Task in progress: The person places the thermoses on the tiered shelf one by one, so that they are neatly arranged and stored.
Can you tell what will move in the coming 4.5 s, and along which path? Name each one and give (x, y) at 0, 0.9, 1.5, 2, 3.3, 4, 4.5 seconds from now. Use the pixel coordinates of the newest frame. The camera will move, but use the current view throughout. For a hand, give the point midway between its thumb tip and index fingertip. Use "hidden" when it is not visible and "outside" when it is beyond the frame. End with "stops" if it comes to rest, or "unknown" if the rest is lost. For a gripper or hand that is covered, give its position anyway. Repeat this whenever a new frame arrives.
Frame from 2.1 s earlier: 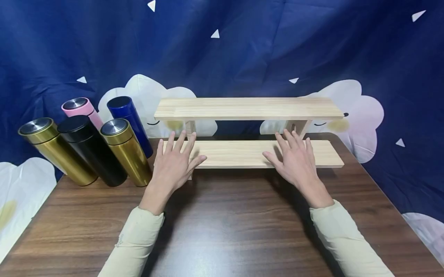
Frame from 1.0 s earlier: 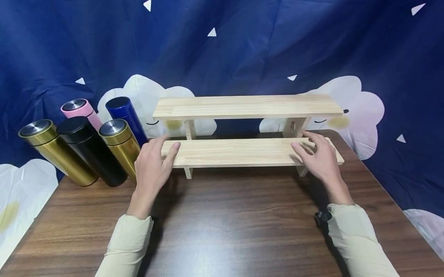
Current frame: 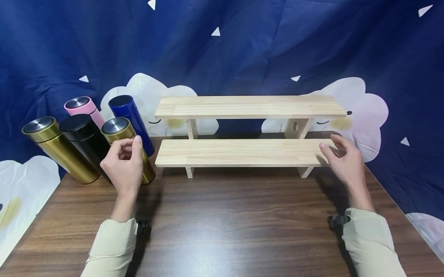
gold thermos: (129, 151) (129, 151) (129, 151) (130, 151) (133, 150) (140, 145) (152, 138)
left hand: (142, 140) (123, 137) (126, 138) (129, 141) (133, 143) (145, 136) (162, 133)
right hand: (332, 139) (350, 150) (349, 154) (344, 157) stops

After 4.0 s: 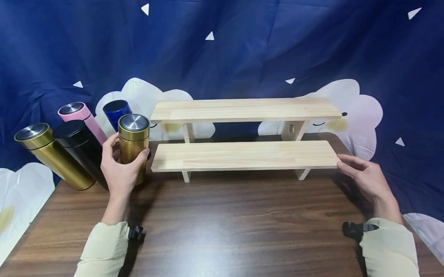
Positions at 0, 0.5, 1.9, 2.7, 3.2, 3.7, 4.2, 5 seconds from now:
gold thermos: (134, 149) (146, 142) (173, 131) (187, 125) (195, 122) (207, 121) (217, 118) (233, 112)
left hand: (140, 141) (157, 137) (188, 125) (203, 119) (212, 116) (224, 115) (235, 113) (249, 105)

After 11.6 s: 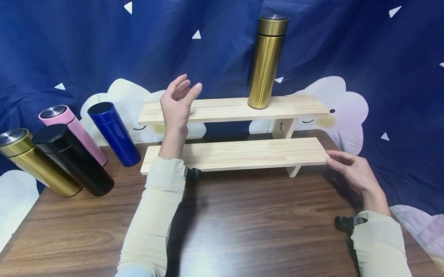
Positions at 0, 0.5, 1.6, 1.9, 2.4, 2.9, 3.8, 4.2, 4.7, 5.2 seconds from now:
black thermos: (75, 159) (75, 159) (75, 159) (75, 159) (75, 159) (75, 159) (75, 159) (77, 157) (95, 149) (117, 141)
left hand: (199, 81) (178, 93) (130, 119) (112, 128) (73, 143) (63, 148) (68, 142) (76, 137) (101, 128) (130, 126)

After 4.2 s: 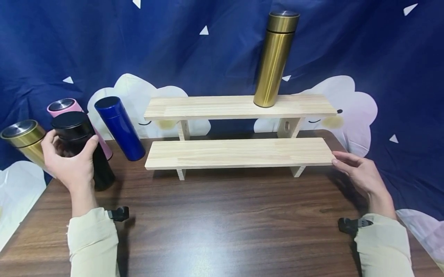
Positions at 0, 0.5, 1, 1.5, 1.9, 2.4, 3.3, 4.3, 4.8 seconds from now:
black thermos: (85, 151) (102, 142) (123, 136) (137, 132) (147, 130) (162, 127) (182, 119) (200, 109) (207, 105)
left hand: (84, 131) (108, 122) (136, 121) (153, 118) (164, 116) (182, 114) (207, 107) (222, 95) (227, 90)

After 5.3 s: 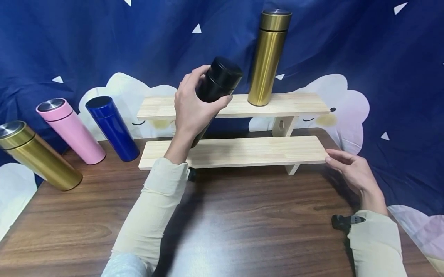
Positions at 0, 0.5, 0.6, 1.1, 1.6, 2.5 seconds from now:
black thermos: (209, 100) (218, 97) (219, 97) (226, 95) (231, 91) (230, 63)
left hand: (226, 82) (232, 75) (233, 75) (237, 70) (244, 65) (245, 33)

